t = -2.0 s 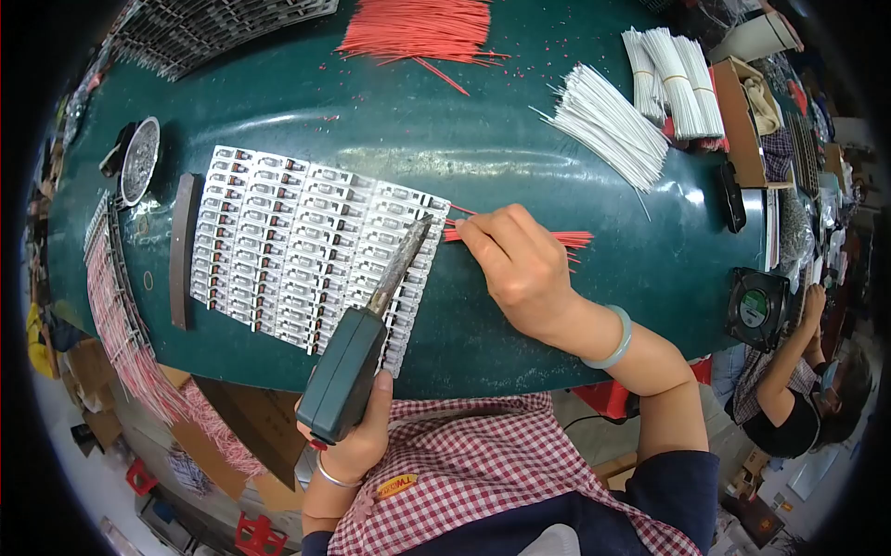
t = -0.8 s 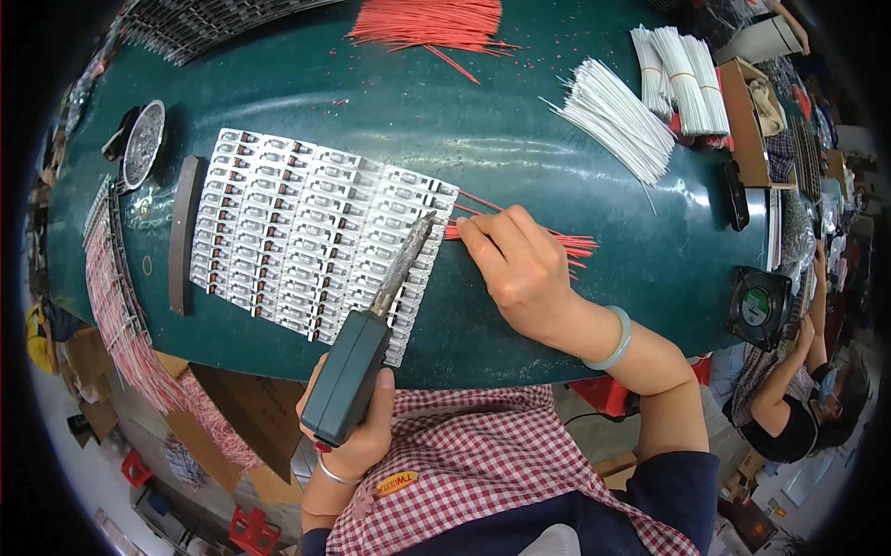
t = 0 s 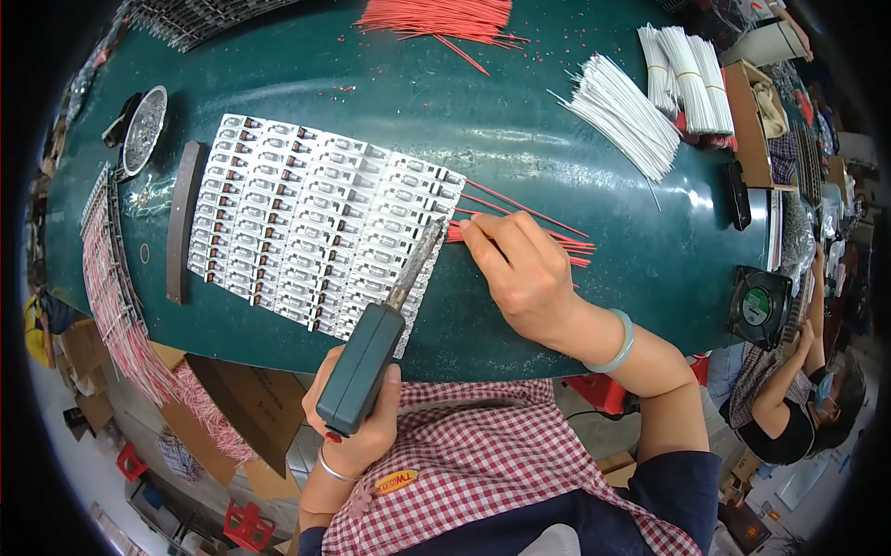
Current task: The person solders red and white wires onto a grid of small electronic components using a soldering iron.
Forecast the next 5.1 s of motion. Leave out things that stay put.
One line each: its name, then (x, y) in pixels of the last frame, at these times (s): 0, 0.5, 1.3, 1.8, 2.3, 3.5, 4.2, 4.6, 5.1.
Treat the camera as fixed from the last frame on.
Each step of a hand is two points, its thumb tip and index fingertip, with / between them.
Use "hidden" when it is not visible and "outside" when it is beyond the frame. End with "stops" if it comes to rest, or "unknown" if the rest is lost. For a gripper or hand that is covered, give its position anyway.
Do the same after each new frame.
dark green soldering gun: (374, 334) (382, 331) (365, 345) (377, 344) (367, 357) (365, 361) (377, 353) (363, 364) (363, 366)
small bunch of red wires: (518, 242) (519, 242) (519, 240) (515, 252) (514, 249) (508, 265) (509, 264) (509, 263) (506, 272)
left hand: (387, 375)/(376, 357) (391, 373)/(381, 357) (385, 378)/(370, 361) (387, 381)/(377, 367) (385, 387)/(373, 375) (383, 392)/(374, 382) (389, 387)/(379, 375) (383, 393)/(372, 380) (381, 397)/(369, 382)
right hand: (481, 253)/(473, 224) (479, 255)/(473, 225) (484, 247)/(473, 223) (479, 257)/(467, 234) (479, 260)/(468, 234) (471, 276)/(458, 246) (470, 274)/(459, 247) (471, 273)/(459, 246) (471, 279)/(456, 259)

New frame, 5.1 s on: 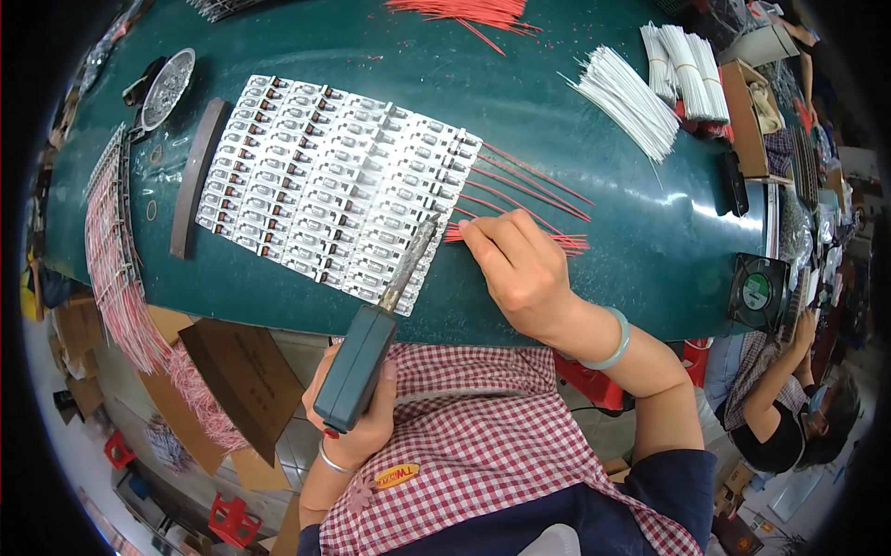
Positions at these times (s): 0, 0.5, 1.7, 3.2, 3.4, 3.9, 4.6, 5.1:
dark green soldering gun: (368, 335) (380, 330) (372, 340) (359, 357) (362, 355) (368, 347) (321, 354) (358, 349)
small bunch of red wires: (518, 239) (517, 240) (511, 249) (506, 258) (505, 257) (504, 259) (498, 271) (498, 273)
left hand: (384, 369)/(373, 351) (390, 366)/(380, 353) (388, 374)/(376, 361) (378, 385)/(366, 372) (380, 385)/(366, 369) (385, 381)/(372, 364) (358, 409)/(330, 365) (386, 394)/(366, 370)
right hand: (482, 247)/(470, 223) (479, 251)/(467, 221) (474, 262)/(461, 231) (468, 270)/(456, 244) (468, 269)/(456, 243) (464, 267)/(457, 244) (465, 279)/(452, 259) (461, 282)/(449, 258)

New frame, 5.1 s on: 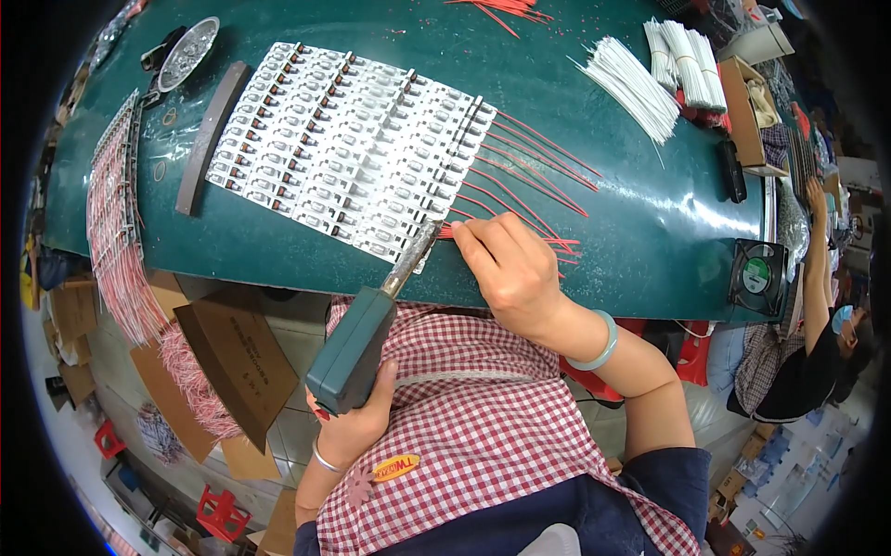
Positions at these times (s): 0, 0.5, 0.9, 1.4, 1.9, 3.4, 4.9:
dark green soldering gun: (362, 318) (346, 330) (358, 337) (369, 336) (355, 344) (367, 346) (361, 356)
small bunch of red wires: (508, 240) (507, 241) (503, 248) (503, 249) (503, 252) (497, 264) (491, 278)
left hand: (389, 367)/(369, 340) (375, 374)/(353, 338) (387, 381)/(372, 365) (386, 380)/(373, 358) (383, 388)/(367, 370) (385, 386)/(373, 371) (378, 396)/(367, 381)
right hand: (470, 250)/(461, 223) (469, 250)/(462, 224) (468, 256)/(456, 233) (465, 260)/(455, 237) (465, 260)/(456, 239) (460, 268)/(450, 245) (453, 285)/(447, 261)

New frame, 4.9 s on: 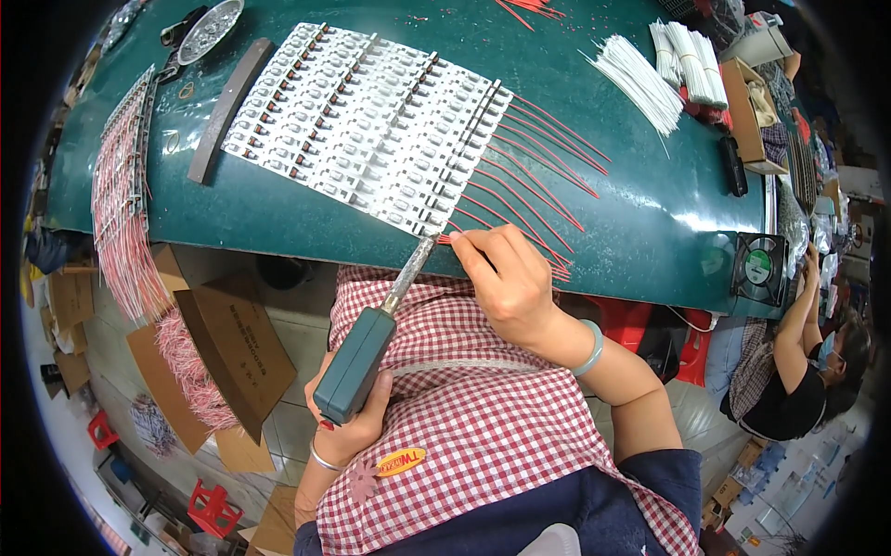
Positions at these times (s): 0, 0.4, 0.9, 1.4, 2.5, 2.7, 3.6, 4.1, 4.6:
dark green soldering gun: (368, 335) (350, 343) (369, 340) (256, 320) (148, 95) (153, 80) (136, 85) (143, 79) (153, 79)
small bunch of red wires: (504, 254) (505, 257) (503, 260) (498, 259) (527, 46) (518, 40) hidden hidden hidden
left hand: (384, 377)/(373, 360) (378, 383)/(363, 364) (381, 383)/(370, 365) (300, 357)/(272, 325) (170, 106)/(173, 105) (166, 106)/(161, 107) (155, 100)/(150, 99) (161, 96)/(156, 97) (174, 95)/(168, 97)
right hand: (465, 261)/(461, 235) (465, 262)/(462, 238) (466, 266)/(462, 239) (468, 264)/(456, 239) (493, 47)/(489, 42) (480, 37)/(478, 31) (638, 107)/(639, 82) (639, 110)/(640, 98) (645, 105)/(644, 97)

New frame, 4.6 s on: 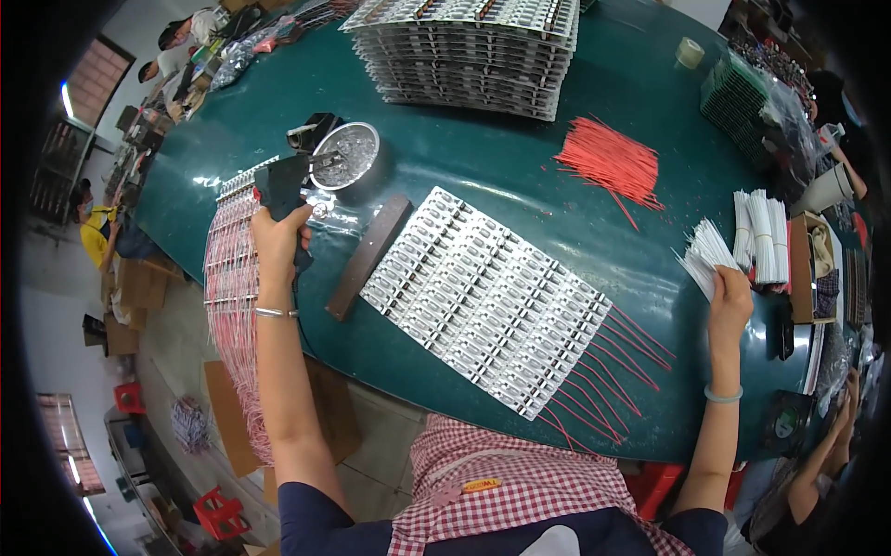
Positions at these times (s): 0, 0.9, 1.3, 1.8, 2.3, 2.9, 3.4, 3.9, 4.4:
dark green soldering gun: (285, 181) (271, 200) (341, 290) (511, 360) (535, 373) (539, 379) (507, 383) (518, 389) (519, 392)
small bunch of white wires: (720, 261) (691, 241) (674, 279) (647, 330) (645, 331) (644, 330) (644, 331) (639, 340) (637, 341)
left hand: (308, 206)/(301, 204) (305, 224)/(298, 215) (373, 339)/(365, 307) (517, 408)/(510, 373) (539, 409)/(533, 397) (534, 415)/(531, 404) (521, 421)/(515, 407) (526, 421)/(521, 406) (521, 425)/(517, 414)
right hand: (718, 275)/(719, 268) (671, 270)/(672, 270) (653, 286)/(647, 277) (619, 333)/(616, 311) (614, 339)/(614, 312) (612, 338)/(612, 311) (612, 337)/(613, 312) (607, 345)/(610, 322) (607, 347)/(609, 320)

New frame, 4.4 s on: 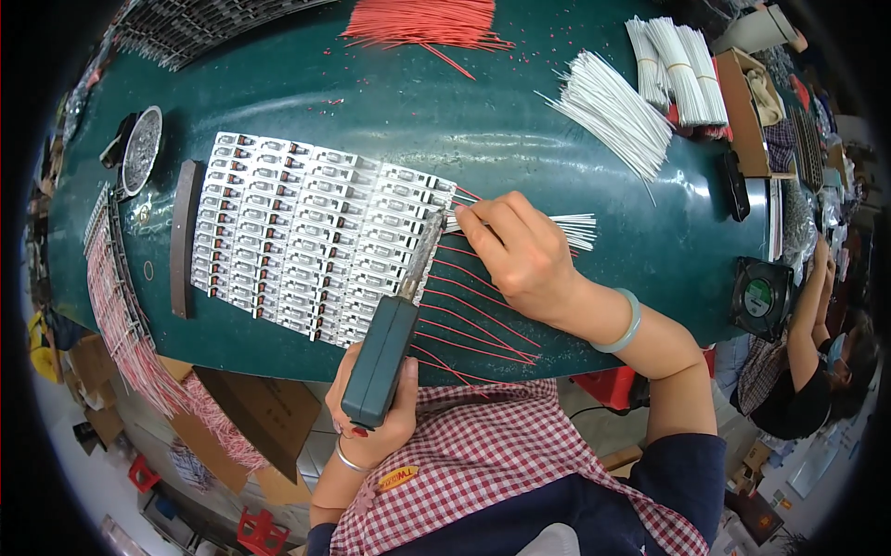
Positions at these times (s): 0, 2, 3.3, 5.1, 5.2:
dark green soldering gun: (391, 327) (384, 345) (378, 357) (386, 360) (388, 359)
small bunch of white wires: (521, 227) (516, 240) (512, 250) (507, 262) (507, 262)
left hand: (408, 365)/(397, 354) (405, 379)/(390, 363) (401, 389)/(387, 374) (403, 394)/(392, 380) (404, 394)/(393, 379)
right hand: (481, 243)/(468, 209) (476, 255)/(462, 221) (469, 262)/(460, 232) (469, 279)/(453, 249) (468, 279)/(452, 249)

